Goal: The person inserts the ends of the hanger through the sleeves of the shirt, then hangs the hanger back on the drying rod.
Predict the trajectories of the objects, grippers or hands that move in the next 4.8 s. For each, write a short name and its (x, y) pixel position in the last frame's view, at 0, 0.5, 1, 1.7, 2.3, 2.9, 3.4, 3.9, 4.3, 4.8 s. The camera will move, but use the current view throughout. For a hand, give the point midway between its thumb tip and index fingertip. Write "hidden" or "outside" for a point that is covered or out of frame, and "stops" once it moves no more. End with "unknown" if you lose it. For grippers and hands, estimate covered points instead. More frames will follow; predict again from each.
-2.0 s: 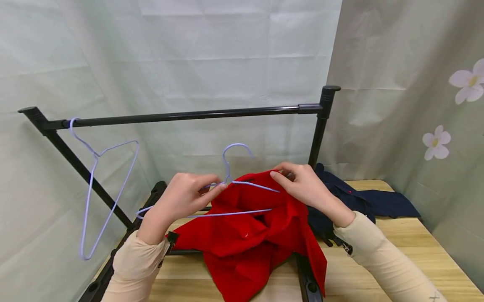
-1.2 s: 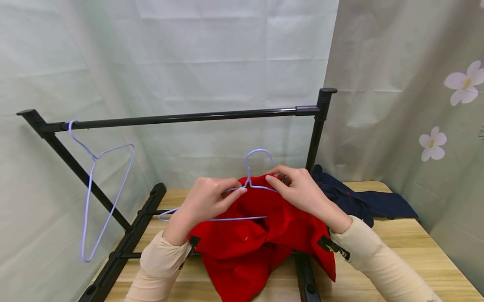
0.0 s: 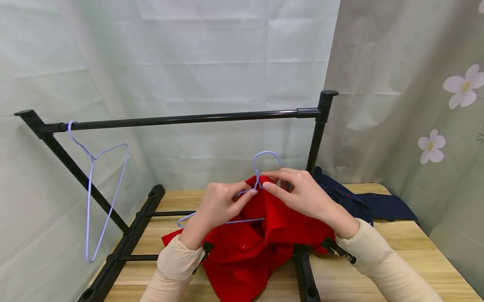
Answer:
lavender wire hanger: (257, 186) (243, 181) (238, 179) (249, 183) (252, 185) (242, 183) (241, 184) (249, 185) (260, 187) (268, 189)
left hand: (244, 196) (233, 188) (228, 187) (238, 191) (243, 193) (235, 190) (233, 190) (240, 192) (250, 195) (257, 197)
right hand: (256, 182) (281, 179) (291, 182) (278, 191) (271, 190) (293, 184) (298, 192) (288, 192) (281, 194) (277, 195)

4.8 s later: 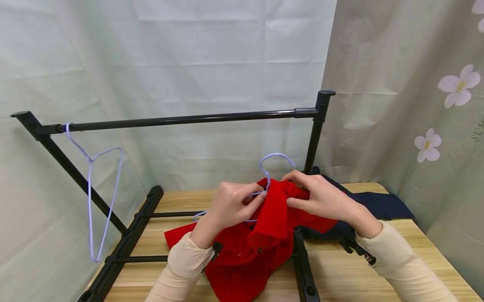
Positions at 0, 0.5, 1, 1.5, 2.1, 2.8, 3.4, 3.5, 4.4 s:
lavender wire hanger: (267, 189) (274, 192) (274, 192) (279, 190) (281, 191) (280, 192) (279, 192) (279, 193) hidden
left hand: (255, 197) (262, 200) (262, 200) (243, 192) (216, 185) (222, 205) (236, 214) (241, 218) unknown

